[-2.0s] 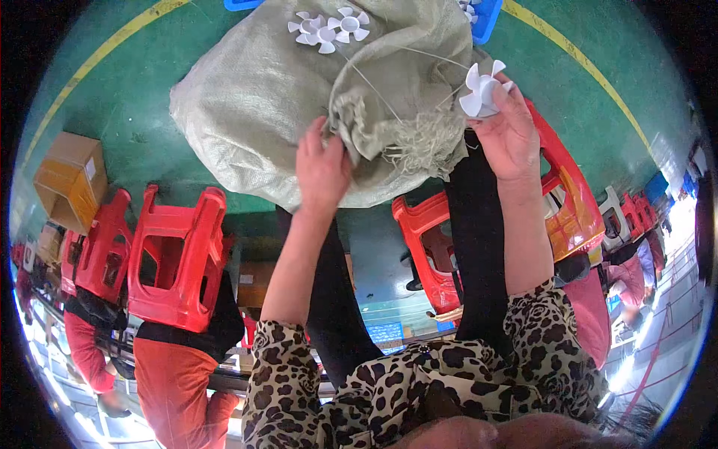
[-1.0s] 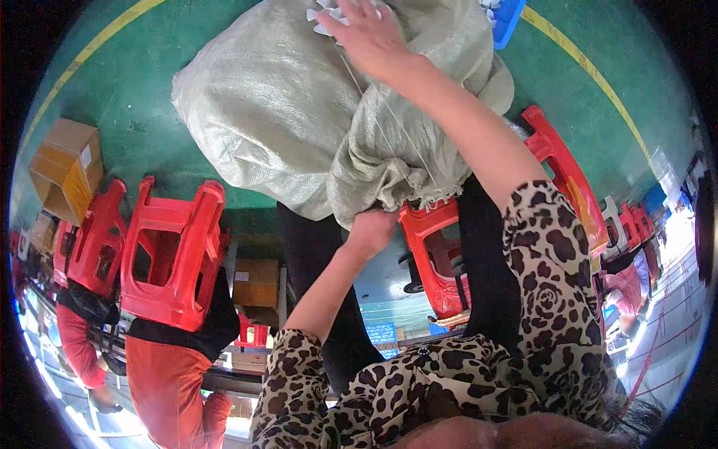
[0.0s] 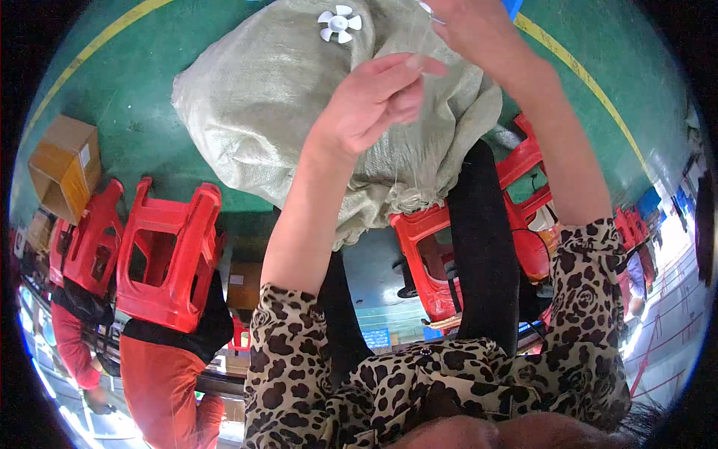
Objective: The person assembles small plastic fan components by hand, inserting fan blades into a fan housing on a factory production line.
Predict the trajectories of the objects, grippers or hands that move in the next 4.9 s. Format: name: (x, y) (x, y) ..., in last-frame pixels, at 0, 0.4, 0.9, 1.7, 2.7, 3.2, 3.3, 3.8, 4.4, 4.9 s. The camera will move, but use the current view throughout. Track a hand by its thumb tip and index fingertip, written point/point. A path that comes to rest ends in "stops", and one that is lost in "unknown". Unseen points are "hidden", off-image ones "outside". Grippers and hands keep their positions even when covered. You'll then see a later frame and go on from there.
woven grey-green sack: (314, 118) (314, 118) (331, 113) (339, 136) (359, 142) stops
blue tray of fan blades: (512, 7) (512, 7) (512, 7) (512, 7) (512, 7) (512, 7) outside (421, 12) (433, 279) (291, 308)
handful of white fan blades: (429, 10) (449, 22) hidden hidden hidden hidden hidden hidden hidden hidden
white fan blade: (339, 24) (339, 24) (336, 39) (387, 22) (375, 35) (399, 5) hidden hidden hidden hidden
left hand: (416, 60)/(445, 75) (302, 88)/(315, 86) (372, 198)/(376, 176) (363, 254)/(361, 255) (376, 43)/(357, 33) (380, 12)/(363, 10) outside/(322, 6) outside (279, 152)/(278, 132) (256, 238)/(252, 227)
right hand: (431, 21)/outside (452, 56)/(425, 18) (339, 36)/(328, 22) (385, 94)/(385, 64) (384, 175)/(375, 147) (495, 46)/(499, 39) (495, 27)/(499, 25) (503, 32)/(505, 25) (564, 120)/(566, 106) (540, 140)/(544, 119)

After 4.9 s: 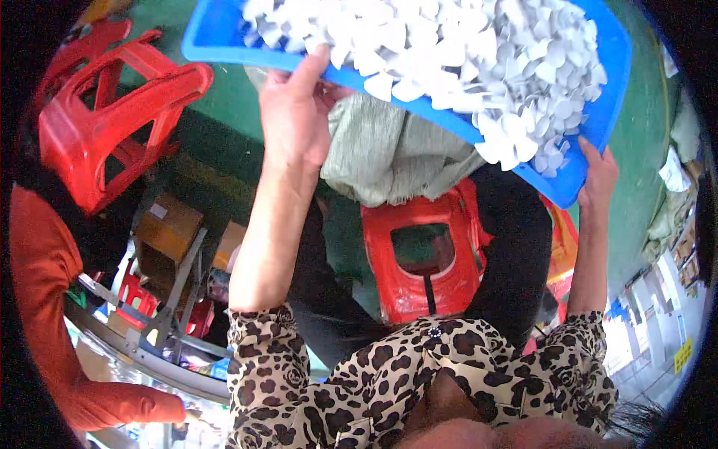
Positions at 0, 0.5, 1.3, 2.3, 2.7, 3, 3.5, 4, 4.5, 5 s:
blue tray of fan blades: (432, 62) (466, 67) (457, 34) outside outside outside (293, 14) (235, 49) (340, 156) (340, 156)
stack of white fan housings: hidden hidden (265, 399) (285, 357) (375, 343) (392, 324) (367, 318) (349, 305) (316, 275) (292, 258)
stack of white fan housings: hidden hidden (294, 373) (294, 373) (406, 295) (417, 273) (403, 273) stops
left hand: (320, 50)/(317, 46) (407, 154)/(404, 141) (447, 264)/(447, 250) (246, 328)/(233, 307) (340, 322)/(333, 311) (350, 319)/(344, 307) (327, 314)/(307, 307) (315, 297)/(301, 285) (288, 269)/(273, 255) (259, 261)/(253, 252)
right hand: (581, 139)/(583, 130) (625, 171)/(623, 157) (632, 102)/(627, 90) (608, 61)/(602, 46) (597, 37)/(591, 26) (595, 21)/(587, 10) (565, 3)/outside outside (505, 189)/(503, 191) (476, 205)/(462, 199)

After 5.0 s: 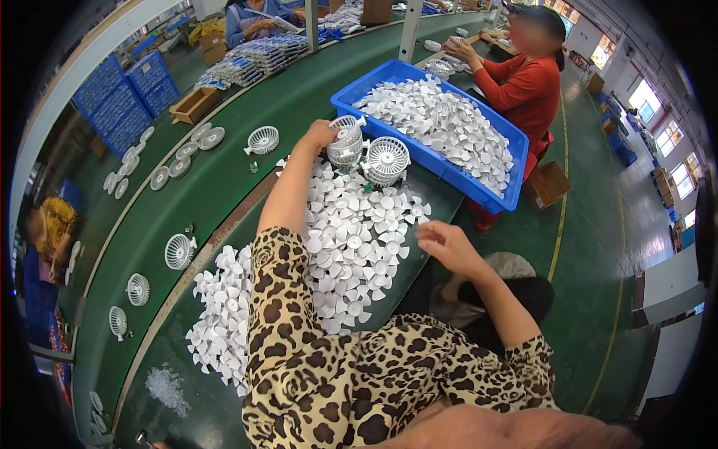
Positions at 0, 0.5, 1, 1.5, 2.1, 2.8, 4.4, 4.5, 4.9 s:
stack of white fan housings: (344, 140) (333, 144) (331, 124) (145, 340) (163, 372) stops
stack of white fan housings: (386, 161) (371, 158) (376, 138) (174, 323) (181, 339) stops
white fan housing: (263, 140) (263, 140) (263, 140) (263, 140) (263, 140) (276, 118) (273, 401) (271, 397) (280, 259)
white fan housing: (179, 250) (179, 250) (179, 250) (179, 250) (179, 250) (210, 208) (195, 293) stops
left hand: (337, 130)/(337, 132) (333, 135)/(335, 135) (312, 117)/(314, 120) (139, 334)/(140, 327) (148, 369)/(137, 355) (195, 224)/(194, 221) (265, 379)/(253, 365) (261, 378)/(250, 364) (268, 273)/(262, 260)
right hand: (422, 244)/(419, 229) (378, 180)/(385, 144) (374, 162)/(372, 129) (201, 342)/(165, 303) (271, 160)/(263, 143) (295, 138)/(292, 135) (345, 177)/(341, 170) (340, 173)/(336, 169) (373, 167)/(370, 159)

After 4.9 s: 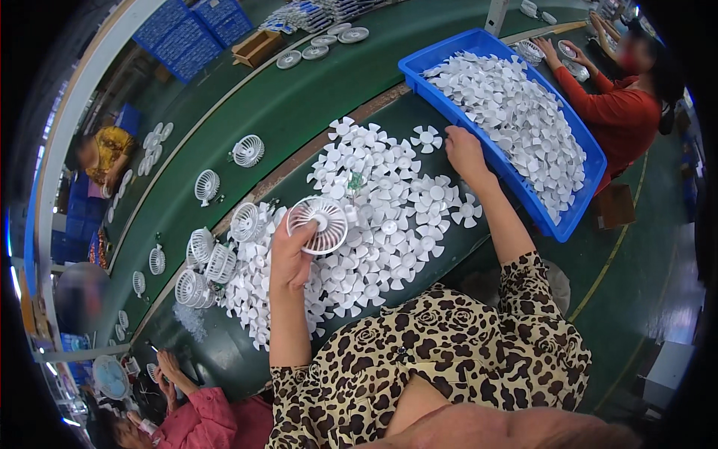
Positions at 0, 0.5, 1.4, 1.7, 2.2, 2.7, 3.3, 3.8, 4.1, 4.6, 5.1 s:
white fan housing: (317, 224) (306, 199) (286, 194) (303, 88) (319, 62) stops
white fan housing: (248, 150) (248, 150) (248, 150) (279, 126) (286, 125) (298, 167) (310, 168) (315, 87) stops
white fan housing: (206, 185) (206, 185) (206, 185) (206, 185) (206, 185) (206, 185) (206, 185) (263, 128) (267, 129) (260, 149) (294, 159)
white fan blade: (426, 138) (394, 148) (310, 192) (311, 89) (319, 61) stops
white fan blade: (342, 129) (342, 129) (342, 129) (342, 129) (342, 129) (294, 167) (308, 165) (314, 85) stops
white fan blade: hidden hidden hidden hidden hidden hidden hidden (358, 142) (357, 145) (404, 120) (348, 133)
left hand: (313, 223)/(311, 207) (313, 201)/(326, 198) (334, 192)/(328, 185) (272, 126)/(264, 139) (279, 123)/(286, 127) (279, 156)/(303, 157) (310, 164)/(309, 161) (247, 125)/(238, 128) (256, 137)/(257, 139) (260, 151)/(269, 153) (288, 151)/(303, 153)
right hand: (450, 140)/(448, 130) (402, 162)/(402, 143) (345, 198)/(347, 183) (342, 93)/(354, 88) (354, 136)/(356, 125) (319, 173)/(314, 158) (320, 172)/(327, 162) (366, 144)/(350, 129) (362, 144)/(355, 134) (428, 118)/(417, 110) (356, 143)/(354, 123)

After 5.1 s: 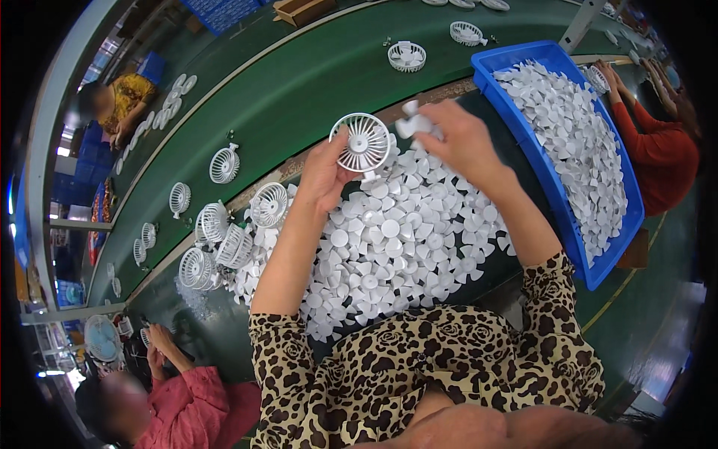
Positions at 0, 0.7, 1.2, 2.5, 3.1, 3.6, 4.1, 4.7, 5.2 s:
white fan housing: (360, 143) (361, 163) (464, 39) stops
white fan housing: (224, 165) (224, 165) (224, 165) (341, 152) (318, 72) (340, 64) stops
white fan housing: (179, 198) (179, 198) (179, 198) (179, 198) (179, 198) (235, 148) (307, 124) (345, 169) (309, 98)
white fan blade: (416, 123) (364, 159) (463, 38) stops
white fan blade: hidden (431, 128) (431, 128) (350, 150) (318, 71) (340, 63) stops
white fan blade: hidden hidden hidden hidden hidden (422, 115) (382, 122) (340, 170) (312, 98)
left hand: (342, 129)/(358, 134) (365, 156)/(362, 152) (256, 115)/(244, 113) (349, 147)/(349, 138) (316, 85)/(308, 87) (227, 149)/(216, 152) (291, 119)/(301, 126) (351, 157)/(353, 152) (316, 96)/(320, 99)
right hand: (421, 136)/(423, 114) (377, 167)/(377, 154) (414, 93)/(419, 90) (370, 151)/(370, 131) (395, 181)/(388, 167) (436, 125)/(437, 111) (402, 144)/(402, 122) (372, 165)/(372, 132) (375, 123)/(376, 114)

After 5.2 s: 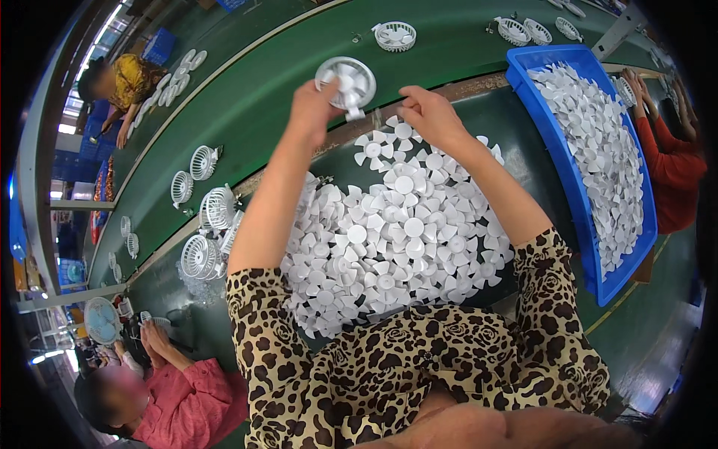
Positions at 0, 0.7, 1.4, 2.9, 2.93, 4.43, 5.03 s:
white fan housing: (289, 191) (290, 191) (377, 164) (309, 68) stops
white fan housing: (344, 84) (323, 79) stops
white fan housing: (203, 162) (203, 162) (203, 162) (259, 125) (257, 125) (404, 169) (341, 75)
white fan blade: (344, 83) (323, 76) stops
white fan blade: (403, 129) (416, 120) (373, 155) (309, 66) stops
white fan blade: hidden hidden hidden (466, 136) (474, 127) (398, 164) (339, 74)
left hand: (337, 76)/(340, 80) (280, 170)/(276, 166) (379, 162)/(380, 152) (241, 127)/(238, 124) (242, 125)/(239, 124) (394, 163)/(392, 153) (317, 79)/(318, 79)
right hand: (401, 110)/(401, 100) (422, 130)/(422, 113) (392, 183)/(390, 161) (476, 147)/(477, 137) (486, 142)/(486, 132) (419, 173)/(430, 147) (465, 142)/(464, 133)

